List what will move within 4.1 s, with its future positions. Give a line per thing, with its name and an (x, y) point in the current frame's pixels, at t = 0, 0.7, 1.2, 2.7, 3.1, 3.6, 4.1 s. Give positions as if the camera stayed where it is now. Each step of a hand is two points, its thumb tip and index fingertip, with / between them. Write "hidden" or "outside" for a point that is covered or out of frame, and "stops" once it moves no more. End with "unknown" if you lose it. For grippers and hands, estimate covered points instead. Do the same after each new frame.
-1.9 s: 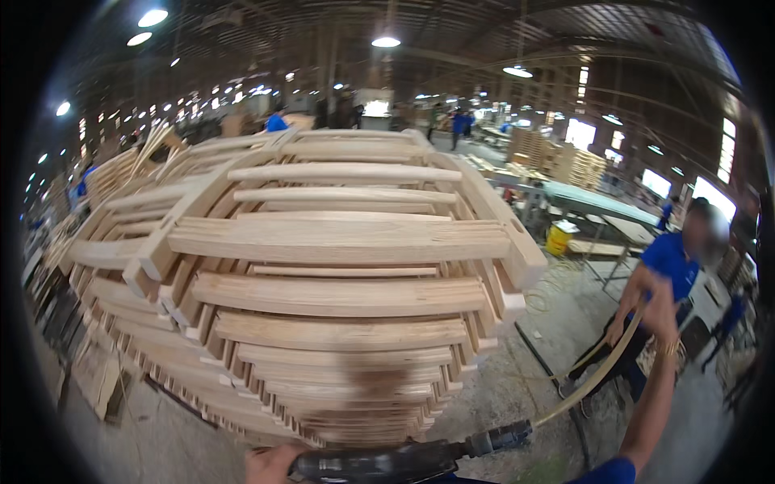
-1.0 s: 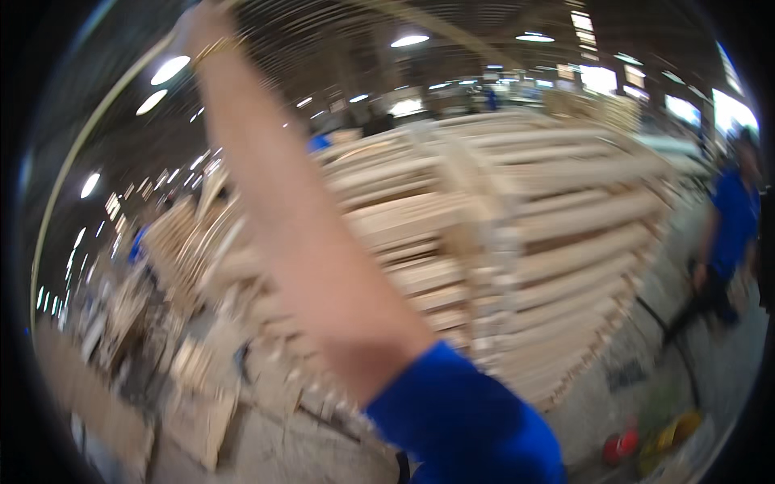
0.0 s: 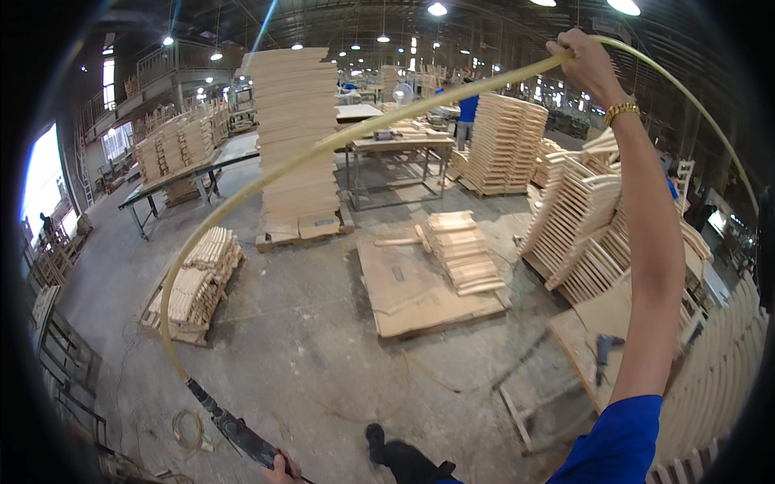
black pneumatic screwdriver: (245, 438) (219, 265) hidden (403, 100) (434, 105) (453, 117) (448, 118)
yellow air hose: (363, 128) (306, 91) (346, 171) (455, 88) (477, 105) (474, 114) (468, 117)
left hand: (275, 452)/(280, 454) (235, 276)/(239, 283) (304, 167)/(304, 172) (409, 107)/(408, 108) (438, 110)/(437, 112) (457, 122)/(455, 123) (451, 121)/(447, 121)
right hand: (548, 42)/(564, 49) (386, 86)/(393, 87) (332, 137)/(335, 140) (454, 103)/(454, 106) (481, 125)/(481, 127) (493, 140)/(493, 141) (487, 143)/(488, 145)

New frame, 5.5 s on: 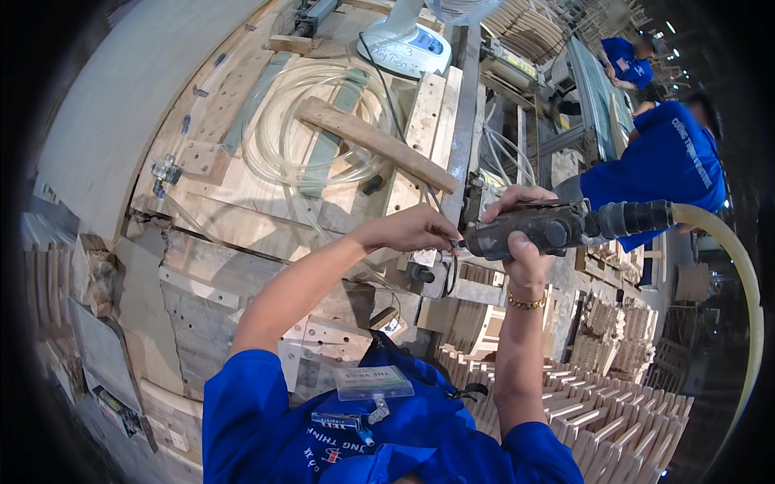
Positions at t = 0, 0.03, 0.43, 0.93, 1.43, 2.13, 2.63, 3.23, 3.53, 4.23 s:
black pneumatic screwdriver: (533, 230) (533, 226) (527, 229) (520, 235) (569, 234) (557, 263) (553, 252) (524, 238) (524, 237) (560, 269)
yellow air hose: (751, 284) (750, 277) (748, 300) (740, 312) (721, 335) (701, 336) (708, 313) (737, 293) (738, 274) hidden
left hand: (449, 249)/(458, 244) (449, 248)/(458, 243) (446, 250)/(455, 243) (444, 253)/(450, 244) (538, 283)/(569, 210) (522, 295)/(528, 289) (532, 289)/(517, 286) (429, 254)/(439, 248) stops
right hand: (513, 236)/(516, 196) (511, 234)/(515, 195) (503, 236)/(505, 197) (486, 251)/(496, 200) (466, 258)/(493, 198) (506, 261)/(536, 222) (507, 266)/(535, 230) (486, 240)/(519, 199) (485, 238)/(515, 201) (535, 263)/(571, 209)

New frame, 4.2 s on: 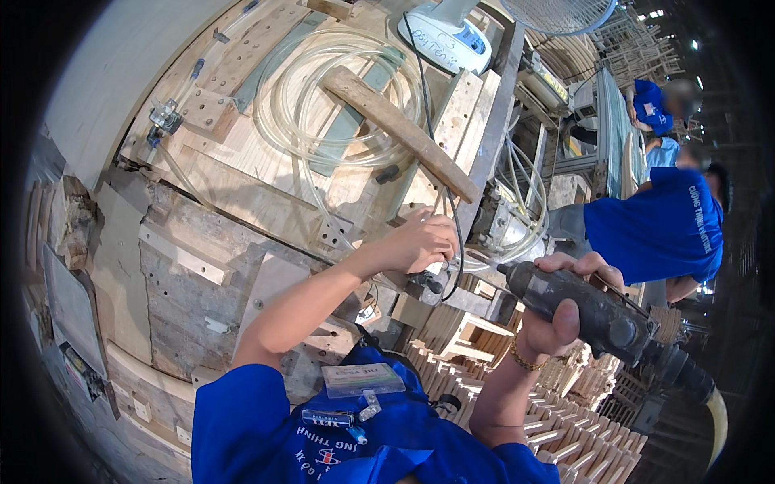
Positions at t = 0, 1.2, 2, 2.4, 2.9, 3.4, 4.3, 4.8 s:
black pneumatic screwdriver: (584, 315) (545, 280) (587, 314) (582, 315) (530, 271) (525, 272) (536, 256) (530, 247)
yellow air hose: hidden (720, 372) hidden (724, 400) (718, 361) (720, 367) (724, 345) (727, 329)
left hand: (441, 261)/(445, 259) (437, 248)/(451, 253) (449, 264)/(451, 259) (430, 205)/(434, 209) (424, 260)/(431, 256) (424, 260)/(432, 254) (425, 247)/(435, 241) (428, 248)/(436, 244)
right hand: (564, 306)/(604, 260) (520, 272)/(557, 238) (573, 313)/(610, 264) (576, 322)/(611, 267) (503, 279)/(541, 234) (494, 283)/(535, 236) (518, 263)/(552, 219) (510, 263)/(544, 214)

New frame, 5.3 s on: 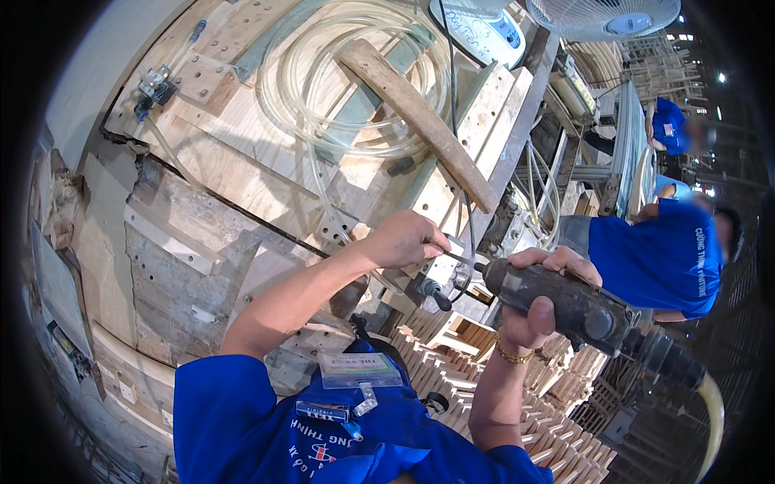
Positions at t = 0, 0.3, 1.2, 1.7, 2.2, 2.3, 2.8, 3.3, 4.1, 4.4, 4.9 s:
black pneumatic screwdriver: (567, 305) (573, 326) (283, 372) (222, 367) (221, 379) stops
yellow air hose: (714, 423) (698, 454) (223, 450) (170, 399) (176, 416) stops
silver pneumatic valve with black lever: (441, 270) (441, 270) (441, 270) (441, 270) (441, 270) (441, 270) (425, 285) (404, 303) (419, 288) (424, 290) (424, 300)
left hand: (438, 255)/(445, 248) (439, 255)/(444, 249) (418, 334)/(430, 326) (285, 436)/(287, 433) (308, 365)/(310, 351) (374, 302)/(373, 283) (416, 276)/(392, 266) (389, 301)/(379, 282) (408, 294)/(401, 265) (415, 292)/(409, 265) (397, 309)/(405, 279)
right hand: (540, 301)/(578, 256) (549, 328)/(593, 274) unknown

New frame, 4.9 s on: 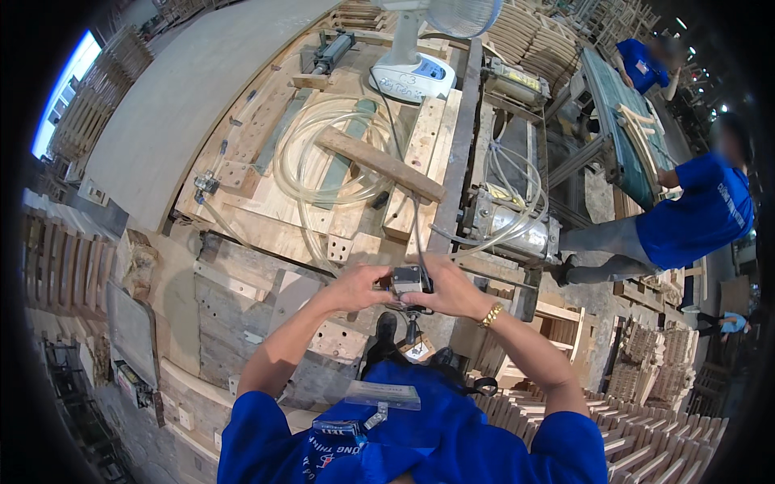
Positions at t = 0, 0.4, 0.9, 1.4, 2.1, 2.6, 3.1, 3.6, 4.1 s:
black pneumatic screwdriver: (266, 392) (266, 392) (266, 392) (266, 392) (266, 392) (214, 396) (97, 419) hidden hidden
yellow air hose: (231, 449) (231, 449) (231, 449) (231, 449) (231, 449) (208, 456) outside hidden hidden
silver pneumatic valve with black lever: (408, 282) (408, 292) (470, 287) (441, 354) (366, 463) outside outside outside (176, 482)
left hand: (392, 298)/(396, 274) (381, 299)/(382, 288) (372, 284)/(374, 269) (433, 342)/(429, 335) (368, 456)/(360, 450) outside outside outside (175, 481)/(180, 480)
right hand: (409, 301)/(417, 265) (399, 291)/(404, 275) (462, 278)/(459, 269) (440, 328)/(423, 321) (320, 393)/(291, 379) (230, 400)/(222, 380) unknown

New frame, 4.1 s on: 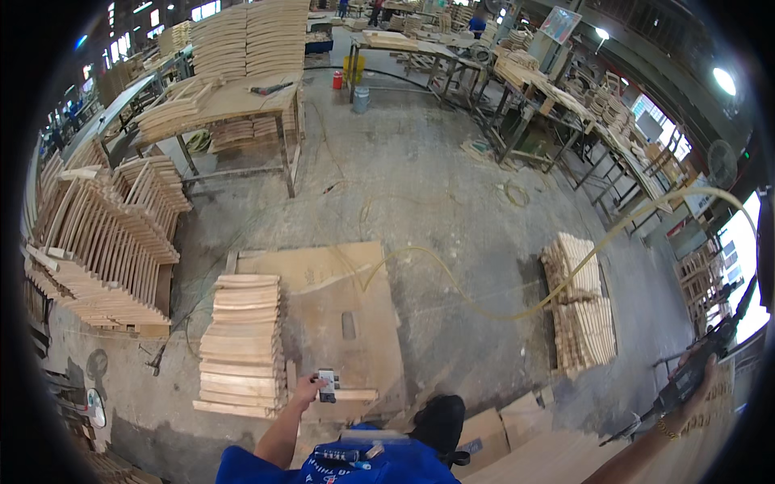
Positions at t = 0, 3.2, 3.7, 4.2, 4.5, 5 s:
black pneumatic screwdriver: (693, 369) outside outside (297, 15) (275, 33) (248, 38)
yellow air hose: (605, 240) (324, 5) (313, 6) (281, 37) (268, 46) (233, 56)
silver pneumatic valve with black lever: (326, 384) (314, 42) (290, 42) (270, 41) (254, 45) (232, 55)
left hand: (330, 377)/(328, 374) (312, 40)/(313, 42) (288, 41)/(288, 43) (268, 40)/(269, 41) (252, 44)/(252, 46) (229, 55)/(230, 56)
right hand: (710, 355)/(697, 347) outside outside (297, 12)/(295, 14) (276, 30)/(274, 32) (248, 36)/(244, 38)

